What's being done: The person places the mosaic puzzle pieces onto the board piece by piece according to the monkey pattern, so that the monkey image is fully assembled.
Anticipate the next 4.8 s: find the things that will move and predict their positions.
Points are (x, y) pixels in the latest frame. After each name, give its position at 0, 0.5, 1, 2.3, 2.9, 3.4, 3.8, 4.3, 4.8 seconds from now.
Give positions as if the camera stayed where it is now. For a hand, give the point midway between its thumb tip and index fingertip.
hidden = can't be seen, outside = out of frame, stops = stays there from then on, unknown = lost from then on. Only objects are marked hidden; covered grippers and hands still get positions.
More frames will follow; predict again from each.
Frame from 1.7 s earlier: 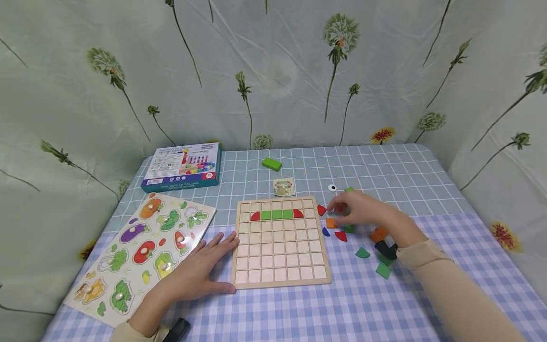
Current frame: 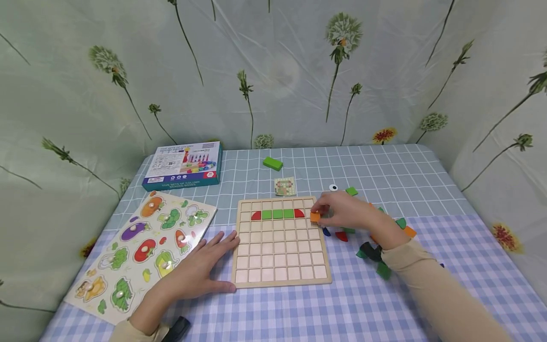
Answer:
orange square tile: (315, 217) (279, 219) (259, 225) stops
right hand: (313, 220) (277, 222) (258, 227) (252, 229) (252, 230) (273, 219) (310, 208) (321, 213) (318, 214)

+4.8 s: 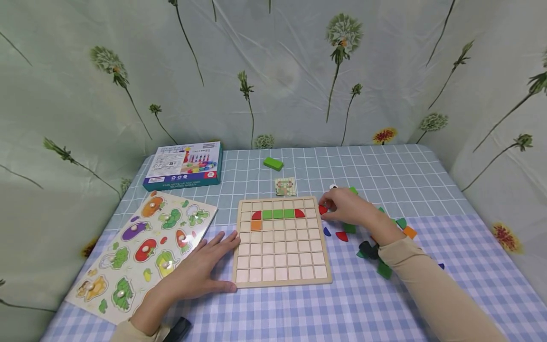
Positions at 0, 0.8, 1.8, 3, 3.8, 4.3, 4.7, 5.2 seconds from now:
red quarter-circle tile: (322, 210) (324, 206) (271, 224) (256, 237) stops
right hand: (319, 214) (321, 210) (270, 228) (254, 242) (253, 240) (266, 230) (303, 215) (339, 206)

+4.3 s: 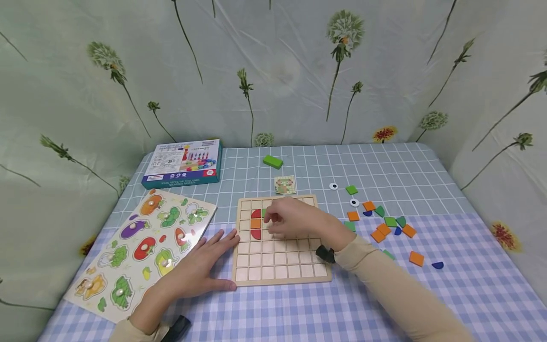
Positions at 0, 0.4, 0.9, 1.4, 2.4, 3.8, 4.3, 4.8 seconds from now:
bright green square tile: (391, 221) (391, 221) (391, 221) (391, 221) (391, 221) (376, 212) (336, 209) (292, 222)
right hand: (266, 229) (303, 214) (339, 204) (357, 205) (390, 219) (374, 216) (335, 213) (288, 226)

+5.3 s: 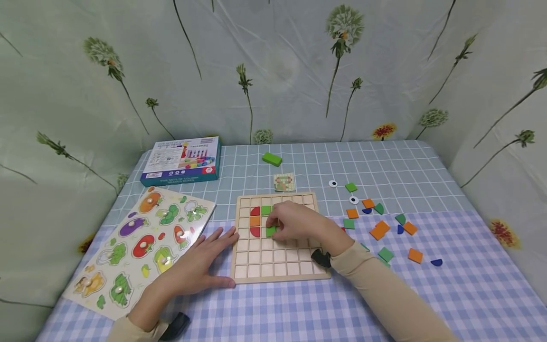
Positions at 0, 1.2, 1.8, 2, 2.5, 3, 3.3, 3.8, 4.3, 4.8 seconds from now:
sea-green square tile: (349, 223) (349, 223) (349, 223) (349, 223) (349, 223) (349, 223) (349, 223) (349, 224) (333, 221) (303, 224)
right hand: (269, 234) (263, 236) (288, 220) (307, 213) (338, 212) (348, 222) (348, 228) (348, 230) (331, 225) (300, 229)

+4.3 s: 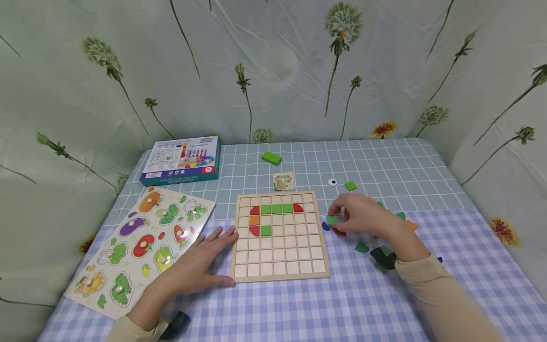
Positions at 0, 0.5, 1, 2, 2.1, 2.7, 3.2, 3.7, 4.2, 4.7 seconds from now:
sea-green square tile: (332, 219) (302, 223) (290, 227) stops
red quarter-circle tile: (340, 232) (340, 232) (340, 232) (340, 232) (340, 232) (340, 232) (339, 229) (340, 230) (340, 229) (316, 227)
right hand: (331, 224) (300, 228) (288, 230) (288, 228) (293, 224) (336, 232) (341, 234) (338, 235) (336, 234) (312, 232)

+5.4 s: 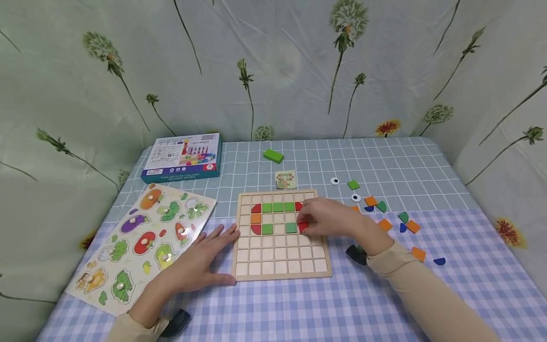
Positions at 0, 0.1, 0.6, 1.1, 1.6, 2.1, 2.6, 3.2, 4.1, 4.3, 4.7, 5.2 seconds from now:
orange square tile: (370, 200) (370, 200) (370, 200) (370, 200) (370, 200) (369, 201) (367, 196) (333, 200) (302, 216) stops
right hand: (300, 231) (299, 231) (299, 230) (323, 202) (361, 195) (369, 203) (363, 200) (330, 203) (299, 217) (298, 218) (298, 219) (299, 228)

